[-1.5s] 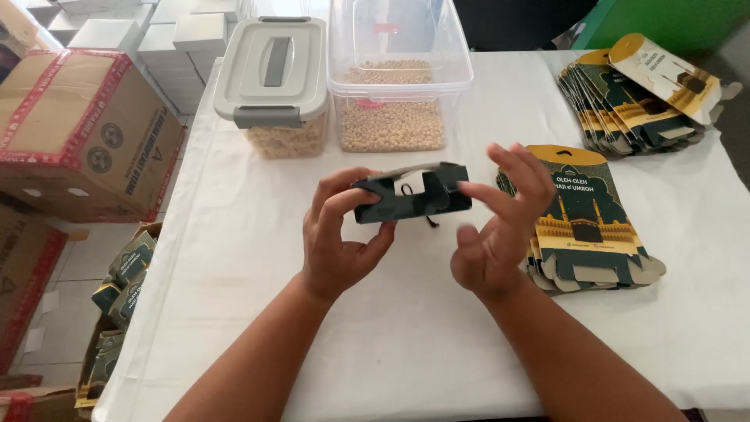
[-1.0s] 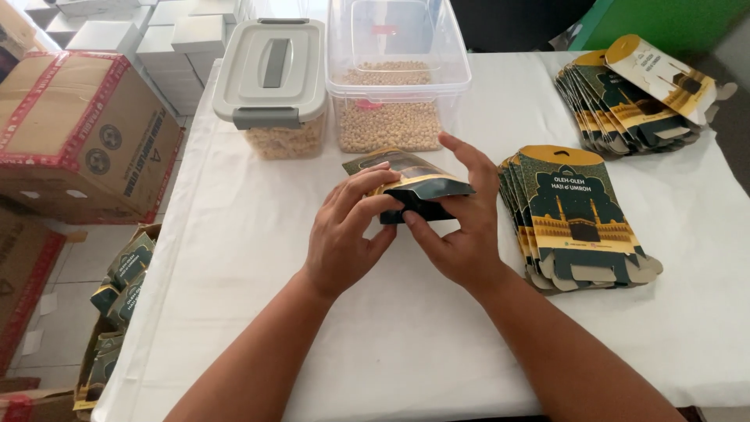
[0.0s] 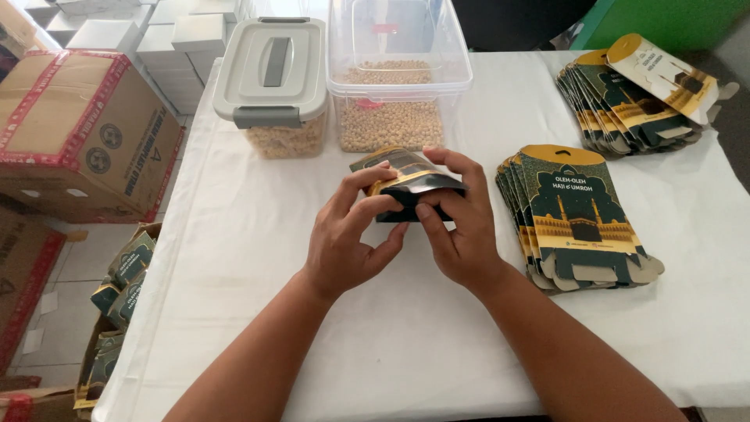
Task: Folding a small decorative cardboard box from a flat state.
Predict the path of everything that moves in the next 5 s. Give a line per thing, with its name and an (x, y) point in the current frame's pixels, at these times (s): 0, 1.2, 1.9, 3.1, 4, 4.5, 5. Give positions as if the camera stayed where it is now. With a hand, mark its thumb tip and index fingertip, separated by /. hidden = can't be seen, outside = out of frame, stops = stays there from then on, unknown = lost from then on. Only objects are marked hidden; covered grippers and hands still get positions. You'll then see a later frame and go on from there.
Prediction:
green and gold cardboard gift box: (409, 184) (390, 192) (391, 181) (415, 215) (406, 200) (399, 199) (403, 207)
left hand: (409, 223)/(399, 209) (404, 219)/(401, 206) (376, 197)/(366, 181) (436, 273)/(424, 221) (430, 252)/(401, 199) (391, 223)/(362, 148) (406, 256)/(385, 202)
right hand: (421, 203)/(421, 212) (407, 207)/(400, 192) (412, 202)/(425, 167) (459, 241)/(437, 184) (410, 231)/(444, 158) (403, 222)/(436, 164) (406, 244)/(429, 195)

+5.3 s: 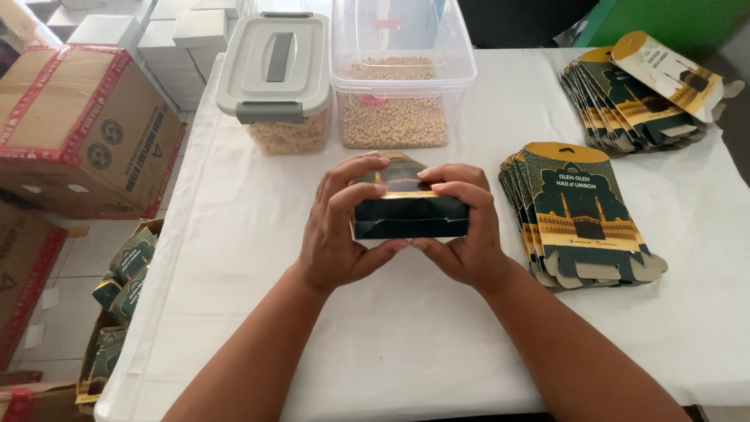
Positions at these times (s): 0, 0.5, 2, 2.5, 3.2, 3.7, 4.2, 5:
green and gold cardboard gift box: (407, 203) (409, 198) (395, 192) (409, 200) (393, 202) (392, 202) (395, 208) (398, 210)
left hand: (411, 250)/(382, 189) (404, 220)/(394, 193) (401, 216)/(353, 144) (407, 227)/(383, 154) (362, 200)/(356, 142) (346, 190)/(374, 163) (386, 207)/(369, 208) (391, 206)/(373, 205)
right hand: (409, 243)/(438, 192) (412, 223)/(446, 166) (454, 171)/(454, 167) (456, 234)/(452, 183) (421, 203)/(424, 176) (420, 205)/(424, 178) (415, 211)/(435, 196) (454, 197)/(439, 182)

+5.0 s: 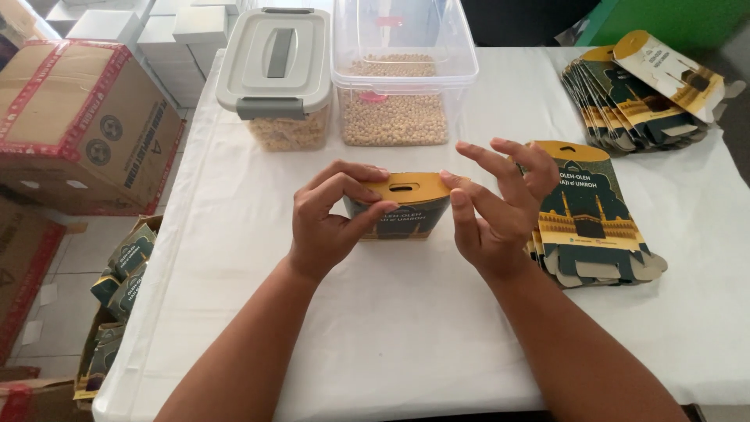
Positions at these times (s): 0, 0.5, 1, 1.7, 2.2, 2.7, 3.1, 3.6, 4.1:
green and gold cardboard gift box: (401, 206) (400, 200) (397, 179) (397, 171) (201, 190) (43, 269) (163, 279) hidden hidden
left hand: (394, 202)/(375, 201) (372, 184)/(378, 172) (374, 180)/(354, 117) (390, 216)/(345, 130) (180, 224)/(165, 201) (37, 310)/(28, 291) (171, 310)/(163, 293) (144, 167)/(130, 162) (428, 235)/(431, 207)
right hand: (456, 194)/(442, 179) (447, 188)/(440, 159) (423, 175)/(448, 113) (411, 187)/(436, 137) (402, 202)/(395, 199) (402, 207)/(395, 201) (404, 212)/(397, 201) (412, 208)/(415, 195) (534, 219)/(580, 203)

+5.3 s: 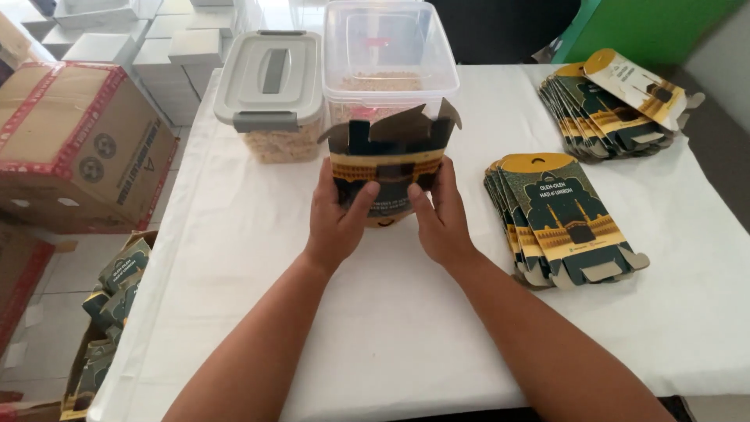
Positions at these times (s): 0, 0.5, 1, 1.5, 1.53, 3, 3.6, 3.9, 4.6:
green and gold cardboard gift box: (388, 168) (382, 169) (411, 197) (395, 193) (395, 193) (400, 190) (398, 182) (422, 182) (394, 177)
left hand: (375, 183)/(358, 158) (404, 217)/(355, 145) (409, 234)/(367, 183) (373, 201)/(384, 188) (372, 201)/(382, 188) (405, 226)/(395, 209) (368, 200)/(343, 154) (420, 227)/(409, 190) (395, 219)/(395, 213)
right hand: (414, 185)/(416, 150) (396, 208)/(412, 144) (432, 200)/(428, 174) (434, 197)/(426, 176) (435, 197)/(426, 176) (403, 220)/(413, 203) (438, 186)/(442, 163) (433, 203)/(422, 193) (409, 215)/(411, 209)

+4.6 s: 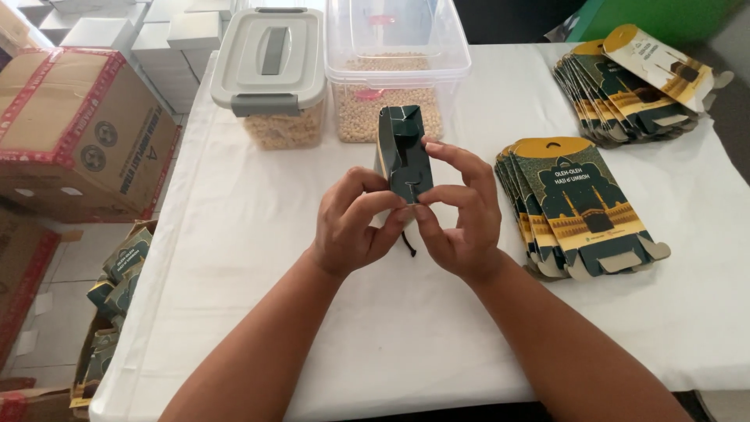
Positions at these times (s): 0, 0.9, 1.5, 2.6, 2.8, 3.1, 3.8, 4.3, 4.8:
green and gold cardboard gift box: (403, 161) (416, 169) (418, 156) (397, 167) (395, 170) (396, 170) (384, 169) (390, 162) (394, 161)
left hand: (402, 207)/(403, 201) (398, 185)/(380, 162) (410, 192)/(409, 169) (379, 180)/(403, 161) (394, 186)/(399, 166) (399, 195)/(403, 173) (397, 179)/(388, 177) (379, 176)/(358, 149) (391, 215)/(350, 135)
right hand: (418, 203)/(419, 197) (461, 194)/(455, 157) (423, 173)/(422, 158) (426, 177)/(417, 152) (416, 183)/(411, 162) (413, 180)/(417, 180) (403, 192)/(404, 158) (421, 180)/(431, 149) (404, 230)/(421, 169)

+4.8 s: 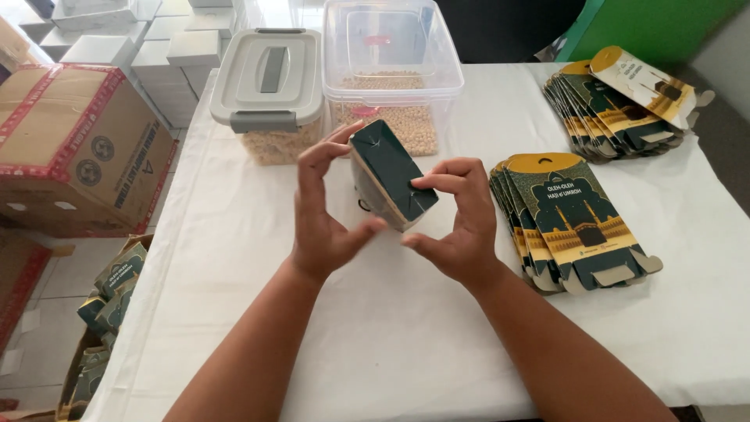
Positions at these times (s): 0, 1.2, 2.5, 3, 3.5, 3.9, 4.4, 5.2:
green and gold cardboard gift box: (390, 177) (409, 204) (406, 198) (405, 196) (400, 145) (407, 191) (381, 181) (395, 196)
left hand: (388, 231)/(347, 152) (415, 252)/(390, 201) (404, 234)/(381, 186) (403, 219)/(381, 177) (331, 161)/(320, 144) (395, 192)/(348, 126) (406, 214)/(326, 121) (398, 219)/(380, 145)
right hand: (400, 245)/(417, 184) (415, 206)/(429, 155) (405, 225)/(430, 185) (405, 223)/(432, 181) (414, 185)/(456, 136) (417, 189)/(462, 139) (435, 190)/(440, 135) (428, 203)/(413, 188)

